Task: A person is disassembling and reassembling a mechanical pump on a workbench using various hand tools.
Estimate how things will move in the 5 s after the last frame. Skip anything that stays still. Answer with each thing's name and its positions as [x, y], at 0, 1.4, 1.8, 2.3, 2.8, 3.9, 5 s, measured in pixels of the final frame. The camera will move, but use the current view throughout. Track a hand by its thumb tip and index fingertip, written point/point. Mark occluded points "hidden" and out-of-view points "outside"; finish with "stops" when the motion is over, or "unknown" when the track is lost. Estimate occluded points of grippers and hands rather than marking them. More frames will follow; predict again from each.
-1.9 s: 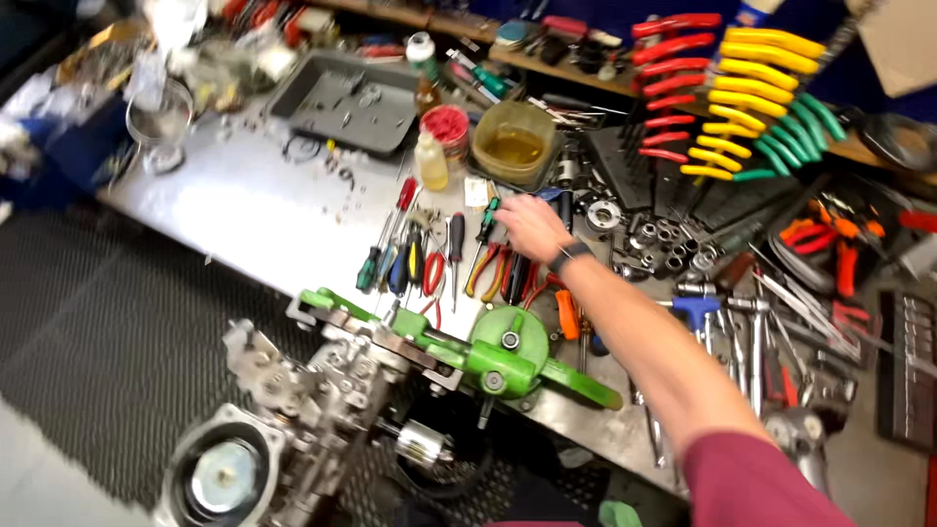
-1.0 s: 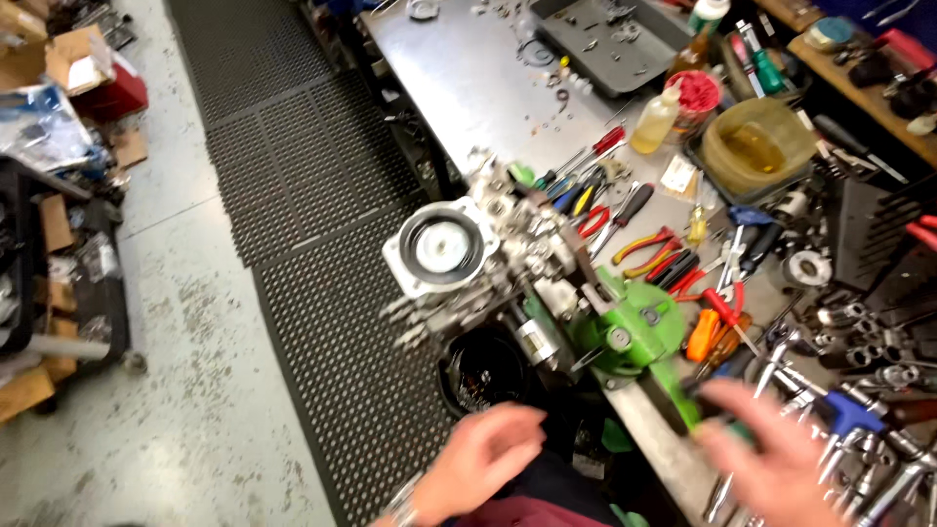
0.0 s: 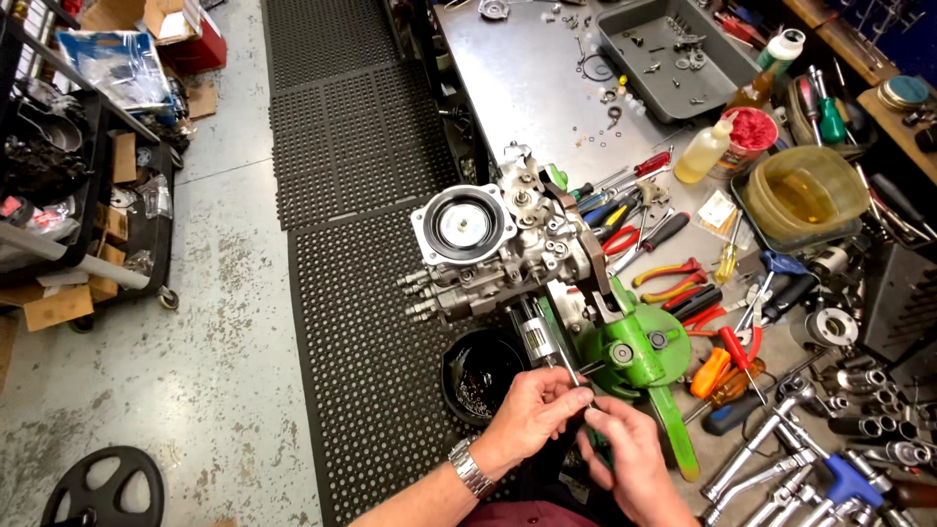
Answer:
large green and black screwdriver: [589, 417] [610, 410] [608, 408] [612, 404] [616, 402] [616, 412] [556, 415]
left hand: [593, 394]/[586, 402] [610, 389]/[605, 384] [608, 389]/[606, 384] [614, 387]/[613, 382] [614, 384]/[616, 380] [613, 388]/[610, 384] [567, 402]/[549, 408]
right hand: [589, 412]/[578, 412] [641, 439]/[637, 418] [626, 447]/[631, 429] [640, 451]/[641, 431] [650, 448]/[639, 434] [626, 447]/[660, 415] [555, 423]/[543, 438]

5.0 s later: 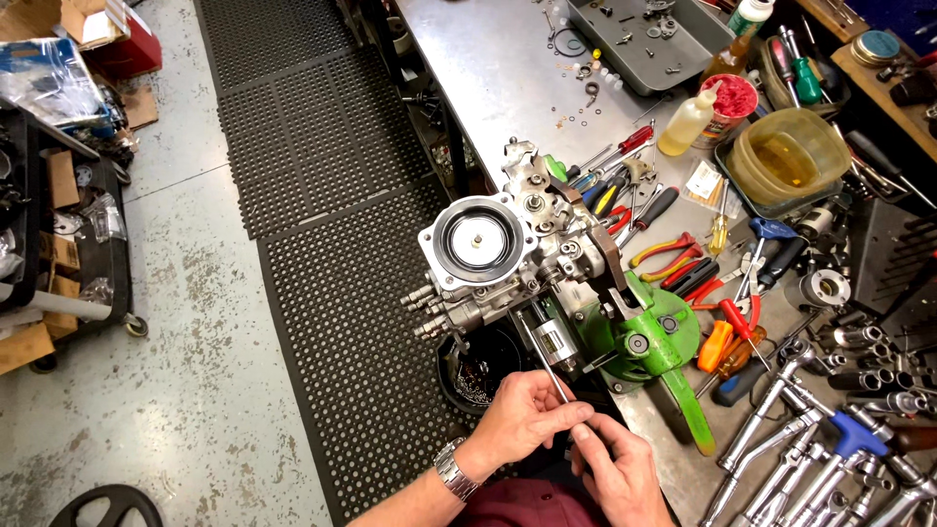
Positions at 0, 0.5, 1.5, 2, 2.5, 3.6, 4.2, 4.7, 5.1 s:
large green and black screwdriver: [578, 420] [577, 447] [578, 435] [573, 435] [574, 444] [569, 439] [568, 443] [565, 438] [568, 445]
left hand: [590, 408]/[571, 415] [601, 419]/[617, 421] [558, 338]/[553, 326] [565, 347]/[555, 326] [563, 349]/[558, 326] stops
right hand: [577, 428]/[565, 443] [564, 420]/[554, 437] [569, 425]/[566, 427] [575, 408]/[550, 435] [565, 412]/[544, 445] [564, 423]/[552, 439] [567, 421]/[546, 444] [553, 422]/[556, 436] [570, 419]/[544, 452]

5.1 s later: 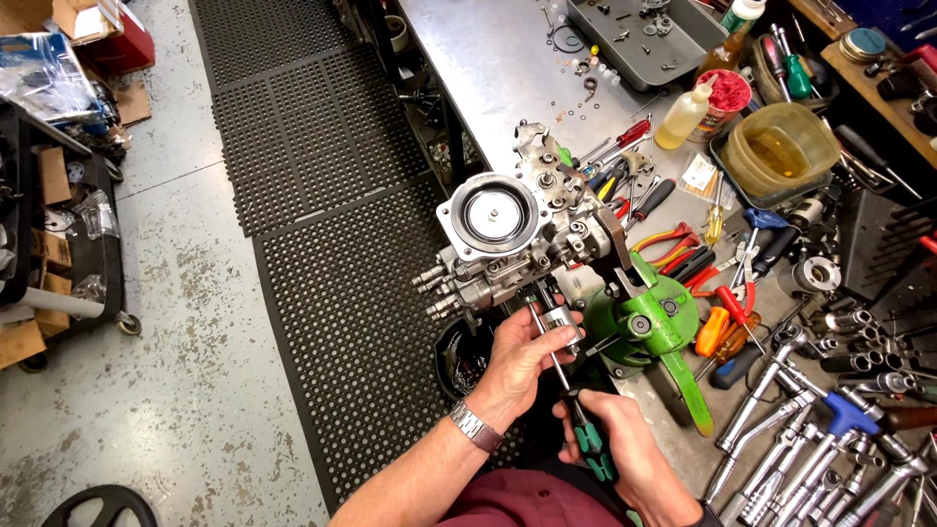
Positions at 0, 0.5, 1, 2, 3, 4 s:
large green and black screwdriver: [580, 419] [575, 414] [577, 419] [570, 416] [762, 280] [705, 196]
cylindrical metal pump solenoid: [558, 322] [559, 322] [560, 322] [557, 324] [632, 375] [699, 282]
left hand: [572, 330]/[563, 305] [572, 331]/[563, 303] [572, 331]/[565, 303] [574, 334]/[565, 305] [660, 404]/[658, 350] [747, 325]/[737, 292]
right hand: [582, 394]/[556, 427] [561, 396]/[562, 411] [579, 396]/[555, 418] [571, 402]/[553, 420] [747, 290]/[763, 292] [712, 309]/[714, 286]

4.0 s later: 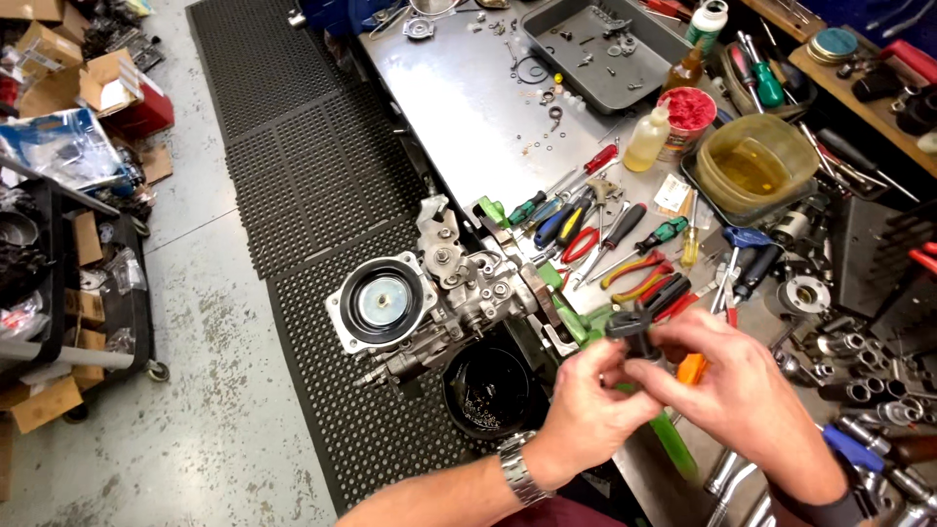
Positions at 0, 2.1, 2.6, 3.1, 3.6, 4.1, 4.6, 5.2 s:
cylindrical metal pump solenoid: [634, 337] [641, 227] [643, 236] stops
silver combination wrench: hidden hidden hidden hidden hidden hidden [610, 186] [429, 192]
left hand: [662, 395]/[655, 356] [355, 406]/[356, 398] [341, 210]/[350, 207] [536, 196]/[545, 197] [581, 208]/[576, 208] [583, 210]/[576, 198] [594, 168]/[600, 169] [450, 179]/[457, 179]
right hand: [631, 375]/[638, 347] [641, 225]/[643, 204] [678, 454]/[690, 456] unknown

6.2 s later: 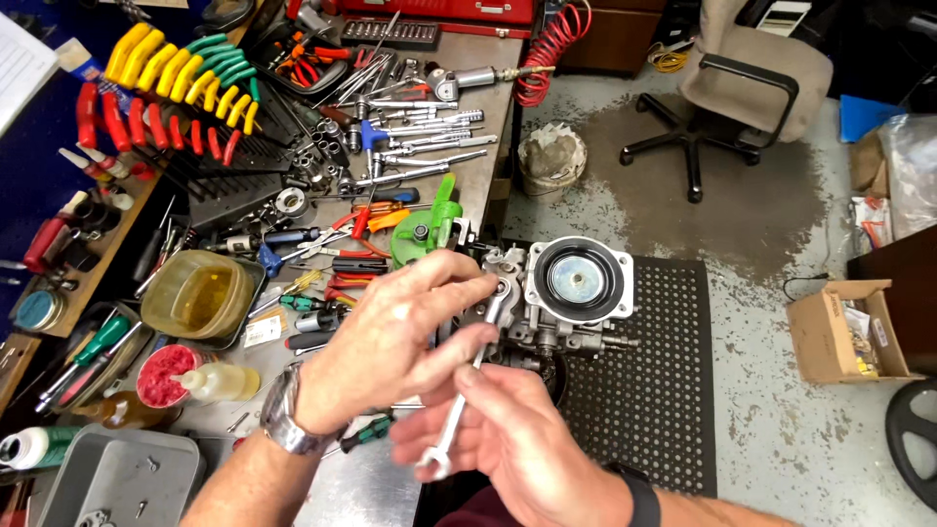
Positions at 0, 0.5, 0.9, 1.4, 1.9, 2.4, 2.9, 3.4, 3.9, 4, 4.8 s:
silver combination wrench: [468, 378] [522, 357] [528, 369] [494, 377] [497, 367] [544, 343] [502, 375] [558, 334] [554, 356] [529, 368] [507, 376]
left hand: [496, 333]/[495, 280] [490, 366]/[483, 280] [486, 362]/[466, 282] [475, 352]/[489, 278] [493, 368]/[502, 287] [537, 352]/[493, 275] [514, 351]/[491, 248] [528, 333]/[468, 254] [508, 338]/[493, 245] [507, 336]/[493, 250] [495, 350]/[502, 279]
right hand: [464, 373]/[426, 396] [536, 356]/[517, 430] [523, 365]/[514, 424] [482, 370]/[445, 417] [503, 367]/[483, 468] [566, 346]/[616, 430] [511, 372]/[483, 459] [578, 338]/[644, 402] [544, 375]/[569, 441] [511, 426]/[519, 456] [504, 410]/[508, 479]

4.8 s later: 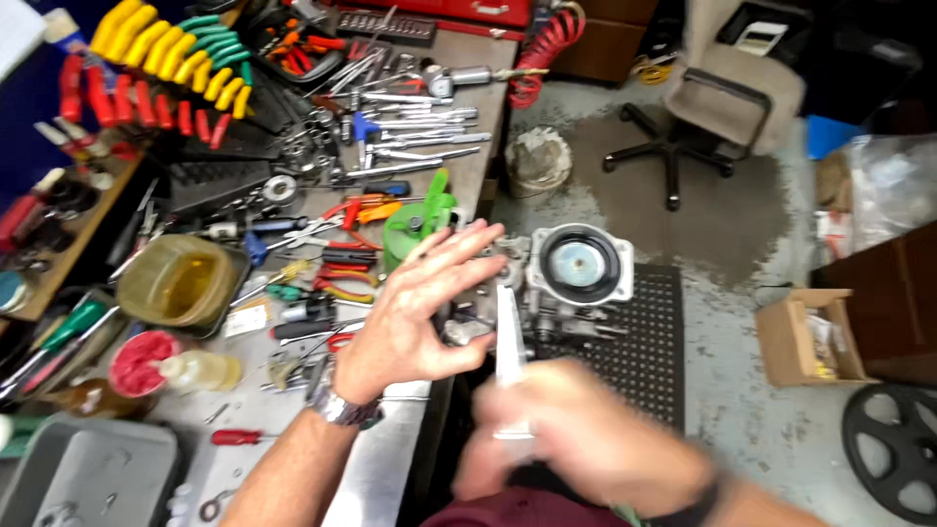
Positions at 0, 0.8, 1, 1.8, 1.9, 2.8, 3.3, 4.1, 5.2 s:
silver combination wrench: [509, 356] [481, 359] [566, 342] [524, 366] [490, 368] [457, 435] [330, 466] [322, 467] [322, 467]
left hand: [496, 333]/[506, 263] [501, 337]/[510, 264] [497, 335]/[507, 262] [494, 338]/[504, 268] [491, 338]/[507, 268] [504, 286]/[495, 279] [517, 287]/[490, 286] [476, 366]/[493, 227] [462, 379]/[499, 235]
right hand: [507, 388]/[510, 455] [470, 417]/[461, 458] [551, 357]/[548, 415] [523, 367]/[516, 414] [486, 389]/[487, 429] [476, 448]/[474, 449] [355, 470]/[364, 466] [504, 285]/[509, 274] [496, 289]/[510, 282]

